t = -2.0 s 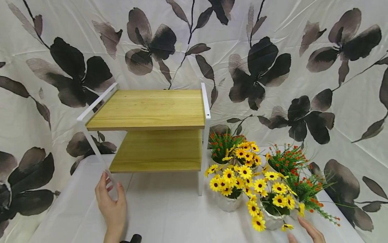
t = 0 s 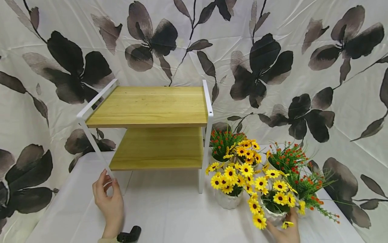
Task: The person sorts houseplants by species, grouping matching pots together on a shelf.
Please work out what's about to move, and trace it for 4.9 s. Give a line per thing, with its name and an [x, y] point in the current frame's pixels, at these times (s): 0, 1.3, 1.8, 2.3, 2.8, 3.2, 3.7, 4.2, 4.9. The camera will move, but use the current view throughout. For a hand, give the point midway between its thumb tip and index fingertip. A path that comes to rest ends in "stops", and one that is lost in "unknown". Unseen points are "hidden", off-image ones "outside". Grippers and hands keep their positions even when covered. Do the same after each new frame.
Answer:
yellow sunflowers in white ribbed pot: [273, 202] [282, 202] [293, 192] [289, 176] [276, 154] [262, 137] [238, 115] [204, 95] [150, 74]
right hand: [271, 211] [276, 209] [286, 200] [283, 188] [271, 169] [259, 156] [237, 136] [205, 120] [157, 95]

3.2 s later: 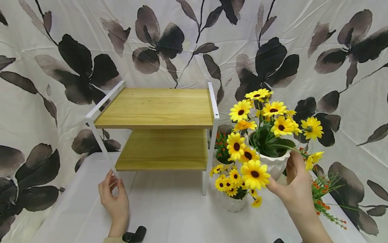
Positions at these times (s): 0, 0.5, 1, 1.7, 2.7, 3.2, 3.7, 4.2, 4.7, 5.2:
yellow sunflowers in white ribbed pot: [268, 140] [246, 117] [212, 98] [159, 77] [127, 68] [127, 72] [120, 73] stops
right hand: [264, 158] [243, 139] [211, 122] [164, 97] [133, 82] [131, 86] [127, 86] [126, 86] [129, 85] [133, 91]

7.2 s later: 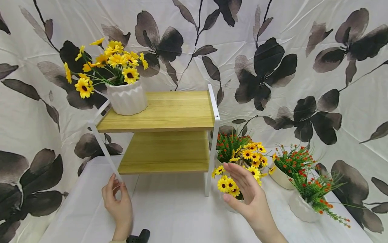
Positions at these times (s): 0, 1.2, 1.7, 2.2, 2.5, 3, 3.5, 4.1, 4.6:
yellow sunflowers in white ribbed pot: [232, 188] [232, 188] [232, 188] [232, 188] [237, 187] [237, 187] [239, 187] [246, 184] [255, 172]
right hand: [221, 177] [236, 208] [241, 201] [237, 197] [235, 195] [235, 195] [238, 196] [244, 193] [252, 180]

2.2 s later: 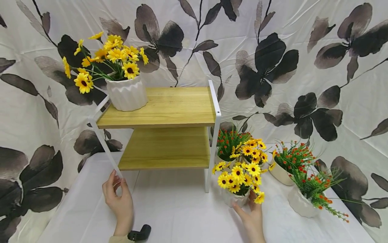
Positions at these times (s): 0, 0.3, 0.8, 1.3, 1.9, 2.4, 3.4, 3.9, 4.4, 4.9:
yellow sunflowers in white ribbed pot: [238, 184] [237, 183] [238, 183] [240, 183] [247, 180] [257, 169] [245, 122] [196, 84] [168, 69] [163, 66]
right hand: [237, 193] [235, 191] [235, 192] [238, 192] [244, 189] [252, 177] [241, 136] [201, 111] [173, 90] [167, 85]

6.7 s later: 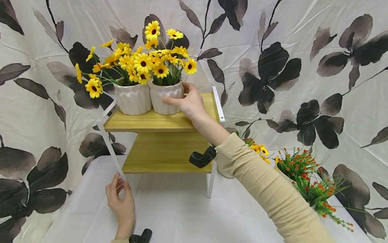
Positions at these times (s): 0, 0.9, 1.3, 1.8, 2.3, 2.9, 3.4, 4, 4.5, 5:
right hand: [168, 91] [177, 103] [185, 115] [202, 136] [213, 158] [232, 171] [243, 176] [253, 181] [258, 180] [254, 172]

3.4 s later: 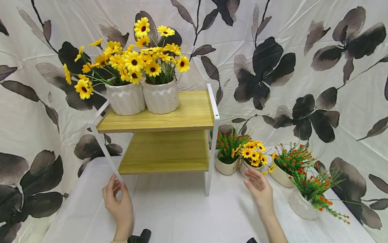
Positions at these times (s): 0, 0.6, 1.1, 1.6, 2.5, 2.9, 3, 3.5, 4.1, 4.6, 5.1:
orange-yellow sunflowers in white pot with twine: [253, 161] [253, 161] [253, 161] [253, 161] [253, 162] [255, 166] [255, 168] [257, 168] [260, 161] [261, 144] [256, 129]
right hand: [240, 173] [251, 178] [256, 176] [252, 169] [250, 169] [252, 174] [253, 175] [255, 177] [256, 169] [261, 164] [254, 144]

